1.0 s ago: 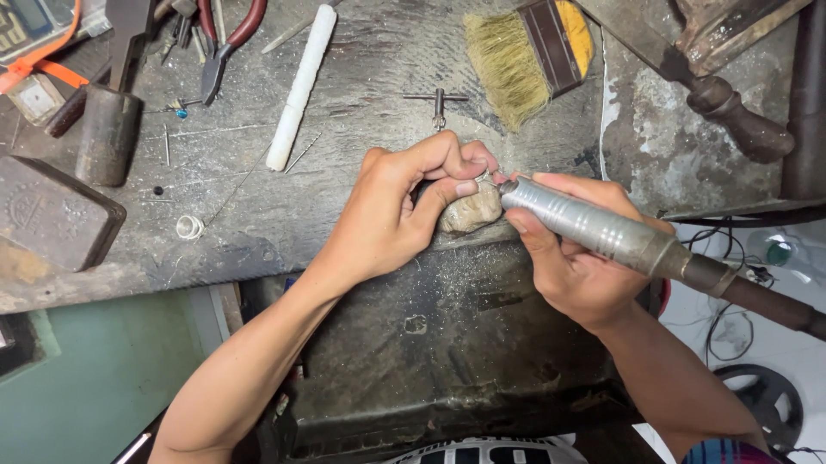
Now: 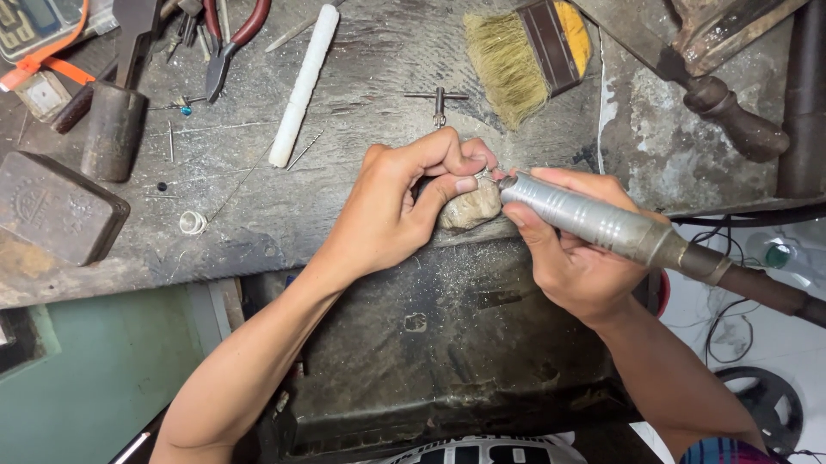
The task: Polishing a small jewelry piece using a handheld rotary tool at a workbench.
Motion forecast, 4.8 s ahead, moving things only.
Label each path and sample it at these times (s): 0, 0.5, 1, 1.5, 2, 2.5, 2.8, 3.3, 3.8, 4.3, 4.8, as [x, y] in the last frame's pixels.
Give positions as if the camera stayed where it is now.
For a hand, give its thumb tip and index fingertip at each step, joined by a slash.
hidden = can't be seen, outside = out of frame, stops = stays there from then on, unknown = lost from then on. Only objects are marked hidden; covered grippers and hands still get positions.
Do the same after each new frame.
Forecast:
silver rotary tool handpiece: [594, 220] [595, 220] [594, 218] [595, 218] [591, 221] [583, 225] [593, 230] [602, 233] [607, 232] [604, 222] [598, 221]
silver ring: [485, 174] [486, 174] [485, 174] [484, 173] [484, 173] [483, 174] [482, 169] [477, 158] [481, 159] [467, 152] [464, 149]
left hand: [469, 175]/[455, 188] [470, 177]/[452, 186] [471, 175]/[453, 188] [469, 177]/[451, 186] [469, 175]/[451, 185] [472, 177]/[448, 187] [469, 174]/[448, 184] [473, 165]/[499, 143] [480, 173]/[496, 131] [467, 170]/[473, 122] [463, 167]/[465, 119]
right hand: [513, 207]/[543, 177] [511, 206]/[543, 178] [511, 206]/[544, 178] [512, 207]/[548, 179] [512, 209]/[543, 177] [501, 211]/[536, 176] [517, 217]/[551, 183] [527, 222]/[563, 183] [531, 217]/[563, 182] [529, 205]/[559, 174] [533, 203]/[568, 172]

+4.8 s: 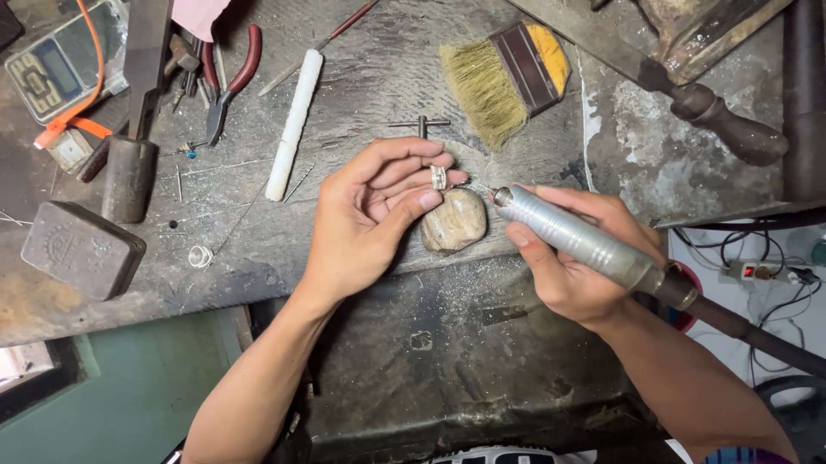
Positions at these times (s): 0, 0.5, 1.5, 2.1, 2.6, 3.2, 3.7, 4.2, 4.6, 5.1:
silver rotary tool handpiece: [581, 240] [574, 239] [572, 235] [576, 235] [574, 236] [579, 276] [578, 278] [616, 242] [610, 226] [585, 227]
silver ring: [439, 178] [436, 176] [416, 178] [416, 178] [416, 178] [416, 178] [416, 178] [416, 178] [450, 189] [455, 185]
white wax stick: [294, 125] [294, 125] [294, 125] [294, 125] [294, 125] [423, 148] [475, 194] [332, 122] stops
left hand: [439, 195]/[437, 150] [435, 191]/[436, 151] [412, 238]/[441, 217] [461, 312]/[505, 301] [373, 175]/[362, 166] [393, 208]/[393, 187] [438, 243]/[444, 227] [409, 192]/[404, 148] [440, 196]/[450, 157] [444, 190]/[459, 168]
right hand: [515, 224]/[548, 192] [511, 225]/[544, 190] [512, 224]/[546, 189] [514, 223]/[551, 188] [513, 224]/[546, 190] [518, 253]/[542, 234] [508, 276]/[535, 237] [563, 240]/[588, 191] [562, 225]/[585, 182] [543, 232]/[567, 196]

